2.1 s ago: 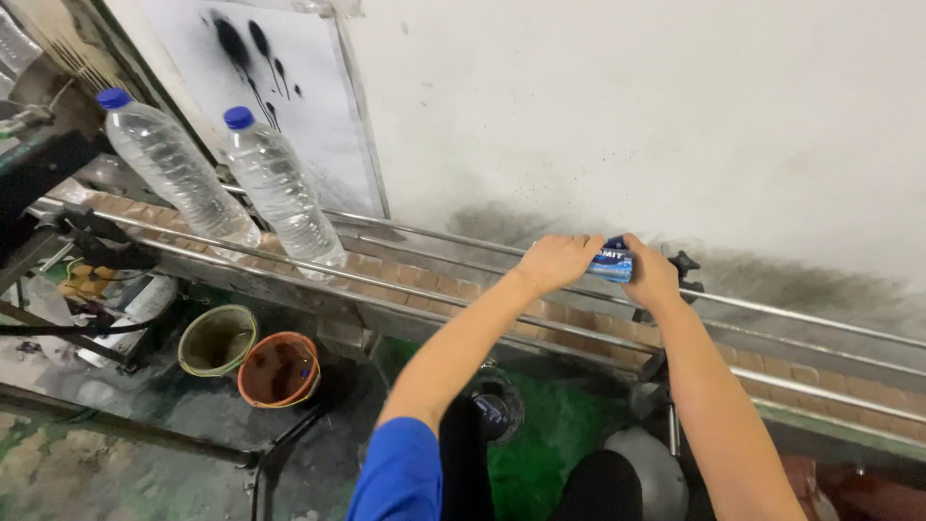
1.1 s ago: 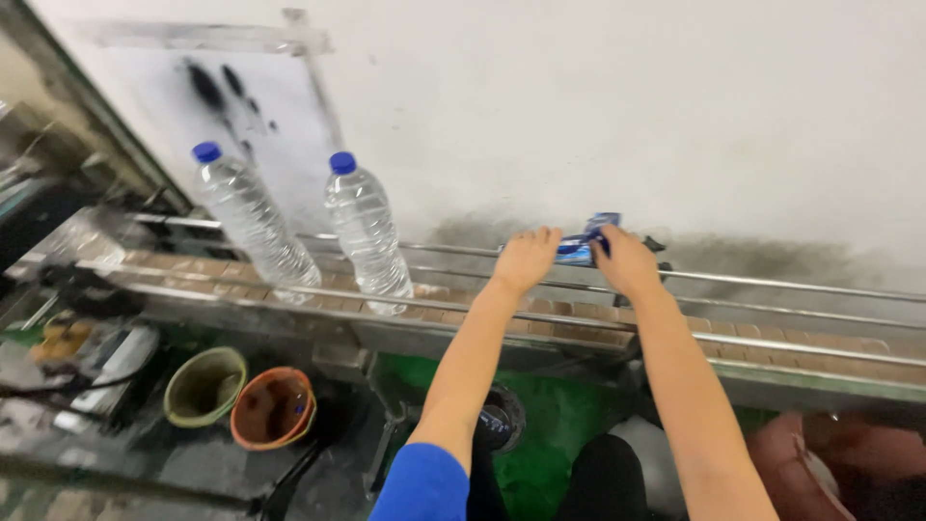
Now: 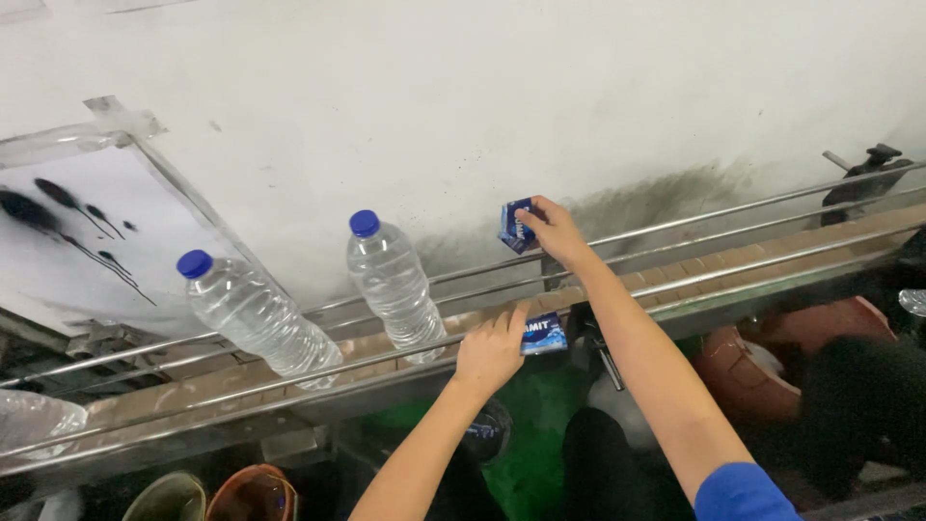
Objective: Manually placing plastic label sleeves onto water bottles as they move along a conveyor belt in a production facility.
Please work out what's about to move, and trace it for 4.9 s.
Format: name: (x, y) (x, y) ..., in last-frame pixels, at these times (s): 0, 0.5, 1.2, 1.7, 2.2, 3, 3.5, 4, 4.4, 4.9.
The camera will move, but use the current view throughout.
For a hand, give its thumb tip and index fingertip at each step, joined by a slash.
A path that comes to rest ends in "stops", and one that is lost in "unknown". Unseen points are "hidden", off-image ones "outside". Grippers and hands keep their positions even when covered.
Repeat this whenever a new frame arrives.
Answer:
stack of blue label sleeves: (532, 336) (536, 346) (532, 348) (527, 360) (525, 357) (511, 356) (503, 400) (494, 445) (518, 465) (557, 485)
blue label sleeve: (518, 224) (431, 193) (540, 206) (615, 227) (898, 127) stops
blue label sleeve: hidden hidden hidden hidden hidden hidden hidden hidden (507, 361) (495, 195)
left hand: (514, 332)/(520, 314) (520, 334)/(525, 323) (516, 340)/(524, 325) (500, 361)/(524, 321) (515, 357)/(521, 326) (518, 351)/(509, 327) unknown
right hand: (513, 213)/(513, 215) (440, 213)/(434, 203) (511, 245)/(545, 164) (576, 256)/(634, 180) (612, 293)/(640, 262) (568, 313)/(564, 308) (577, 323)/(569, 317) (513, 468)/(504, 405) (511, 382)/(507, 375) (479, 207)/(478, 171)

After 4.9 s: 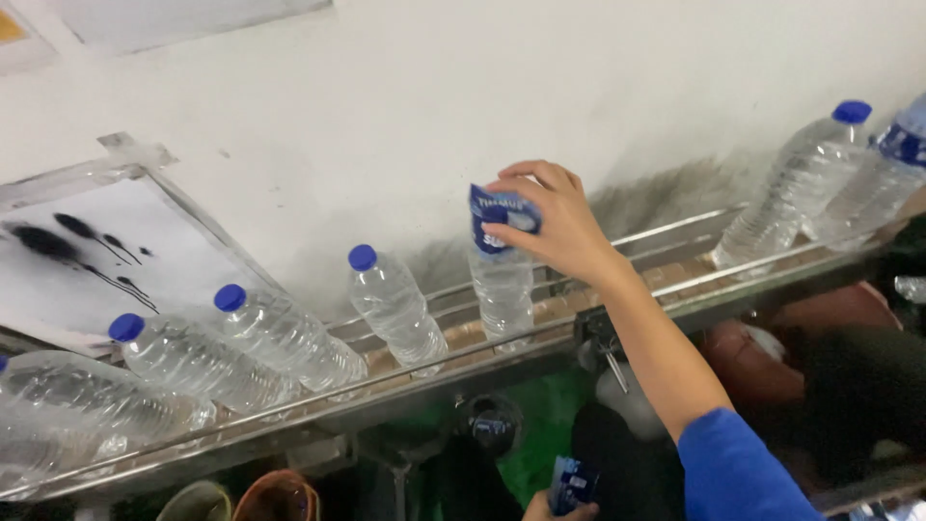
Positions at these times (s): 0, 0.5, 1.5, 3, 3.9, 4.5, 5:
stack of blue label sleeves: (572, 488) (562, 487) (543, 485) (538, 473) (549, 447) (570, 477) hidden
blue label sleeve: (502, 220) (549, 224) outside stops
blue label sleeve: hidden hidden hidden (597, 219) outside stops
blue label sleeve: hidden hidden hidden hidden hidden (625, 296) (656, 194)
right hand: (487, 231)/(483, 194) (538, 259)/(585, 173) (656, 304)/(702, 273) (600, 230)/(650, 147) (573, 451)/(576, 407) (619, 333)/(620, 322) (620, 223)/(670, 149)

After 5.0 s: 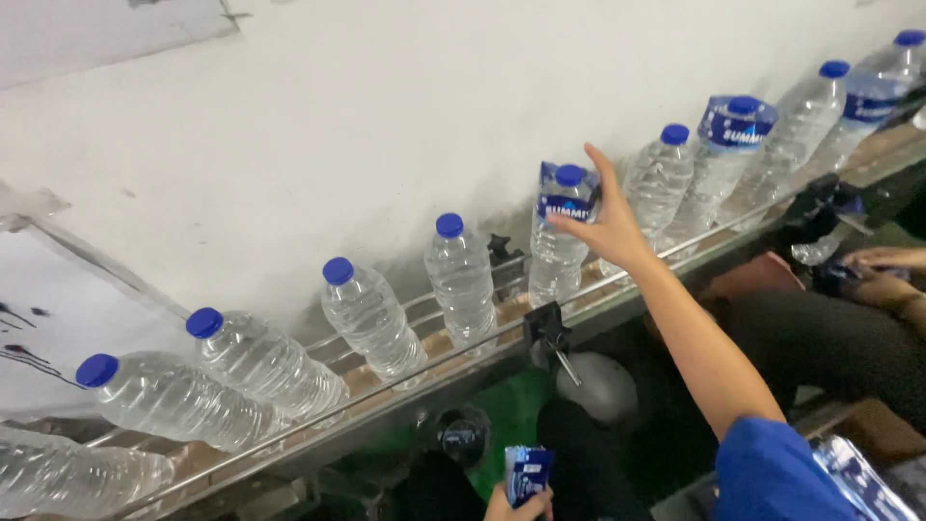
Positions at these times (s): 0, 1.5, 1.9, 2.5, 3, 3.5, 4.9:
stack of blue label sleeves: hidden (509, 465) (535, 470) (517, 482) (521, 481) (512, 468) (486, 474)
blue label sleeve: (567, 198) (718, 162) (718, 162) (718, 162) (718, 162) (718, 162) hidden
blue label sleeve: hidden hidden (564, 354) (631, 180) (658, 185) (709, 159) hidden
right hand: (548, 226)/(583, 152) (552, 395)/(544, 365) (583, 360)/(587, 355) (614, 186)/(655, 140) (636, 195)/(674, 159) (584, 338)/(583, 296) (510, 440)/(511, 437)

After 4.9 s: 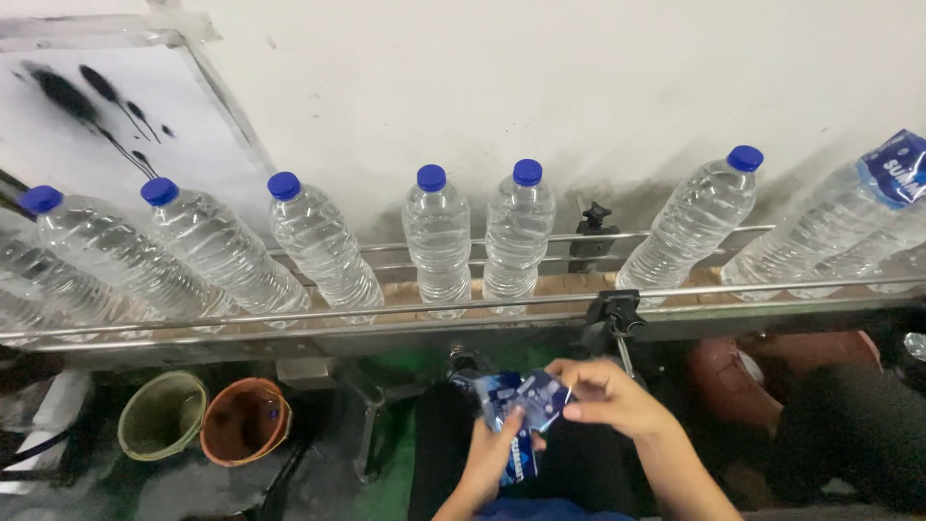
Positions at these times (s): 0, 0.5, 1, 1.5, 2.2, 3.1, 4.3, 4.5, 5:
stack of blue label sleeves: (508, 423) (574, 482) (567, 473) (543, 438) (536, 446) (554, 443) (531, 425) (527, 413) (528, 429)
blue label sleeve: (541, 399) (615, 184) (659, 211) (708, 207) outside stops
blue label sleeve: hidden hidden hidden hidden (633, 293) (695, 200) outside stops
left hand: (517, 409)/(528, 414) (588, 497)/(593, 490) (575, 496)/(583, 486) (564, 446)/(563, 439) (549, 433)/(559, 456) (566, 476)/(577, 469) (556, 418)/(554, 410) (544, 398)/(544, 392) (543, 431)/(557, 423)
right hand: (560, 402)/(561, 400) (577, 206)/(623, 127) (621, 231)/(694, 161) (675, 241)/(746, 185) (613, 324)/(612, 308) (680, 211)/(730, 181) (744, 247)/(836, 198) (553, 424)/(548, 370) (761, 198)/(776, 186)

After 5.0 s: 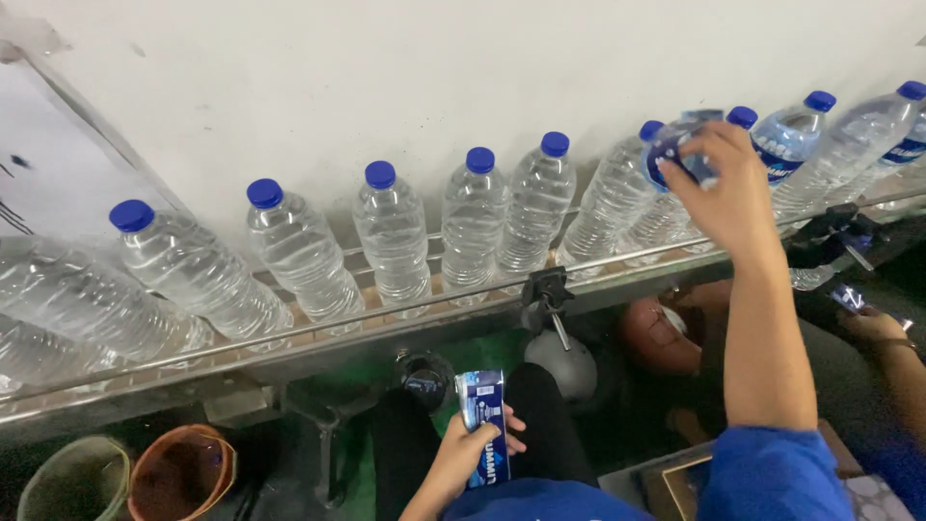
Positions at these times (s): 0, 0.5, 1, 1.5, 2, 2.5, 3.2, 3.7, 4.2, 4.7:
stack of blue label sleeves: (485, 424) (470, 407) (491, 419) (460, 405) (488, 407) (490, 419) (472, 420) (482, 431) (463, 432) (472, 427)
blue label sleeve: (683, 152) (889, 101) (889, 101) (889, 101) (889, 101) (889, 101) hidden hidden hidden hidden
blue label sleeve: hidden hidden (619, 176) (735, 120) (735, 120) (735, 120) (735, 120) (735, 120) hidden hidden
blue label sleeve: hidden hidden hidden hidden (614, 220) (613, 173) (883, 131) stops
blue label sleeve: hidden hidden hidden hidden hidden hidden hidden (593, 244) (631, 169) (758, 145)
left hand: (499, 423)/(512, 412) (495, 405)/(484, 389) (506, 429)/(509, 438) (485, 405)/(475, 385) (510, 400)/(514, 412) (508, 433)/(514, 424) (494, 410)/(486, 403) (496, 415)/(507, 429) (485, 425)/(483, 429) (497, 441)/(499, 427)
right hand: (659, 172)/(669, 159) (502, 421)/(494, 363) (613, 219)/(615, 199) (532, 337)/(534, 292) (588, 254)/(583, 234) (574, 190)/(628, 123) (556, 325)/(593, 255) (573, 289)/(577, 275) (607, 184)/(655, 121) (649, 240)/(719, 205)

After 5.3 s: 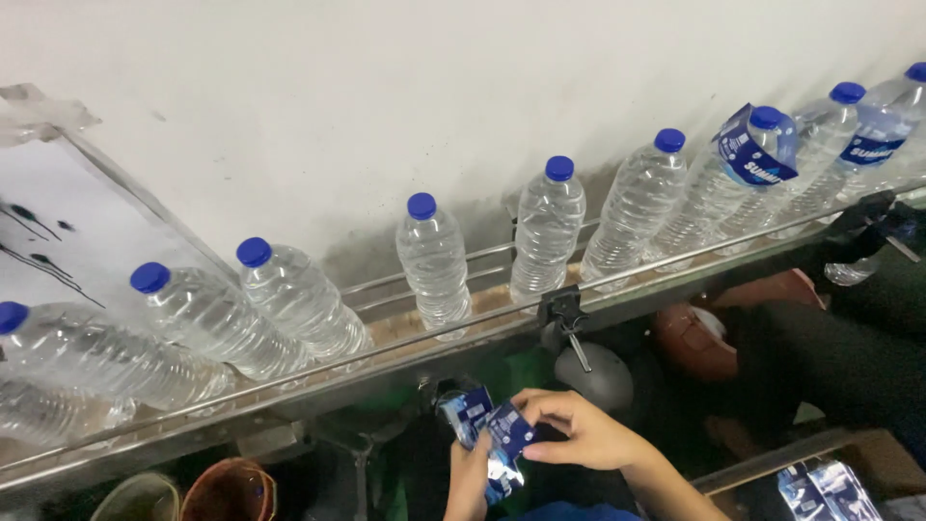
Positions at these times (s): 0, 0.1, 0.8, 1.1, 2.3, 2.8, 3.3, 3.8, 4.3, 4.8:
stack of blue label sleeves: (479, 437) (496, 451) (491, 463) (493, 472) (504, 470) (505, 465) (506, 455) (507, 443) (544, 448) (521, 445)
blue label sleeve: (509, 430) (526, 365) (641, 150) (663, 178) outside stops
blue label sleeve: hidden hidden hidden hidden (623, 167) (633, 159) (698, 163) (817, 147) stops
blue label sleeve: hidden hidden hidden hidden hidden hidden hidden hidden (636, 255) (684, 161)
left hand: (487, 417)/(500, 424) (508, 430)/(520, 448) (506, 455)/(512, 471) (507, 469)/(509, 461) (508, 444)/(525, 469) (515, 442)/(526, 463) unknown
right hand: (521, 434)/(518, 427) (545, 380)/(541, 371) (607, 155)/(682, 95) (618, 192)/(717, 134) (592, 196)/(596, 179) (605, 168)/(652, 109) (639, 181)/(741, 104) (600, 356)/(620, 294) (639, 290)/(643, 279) (655, 177)/(716, 116)

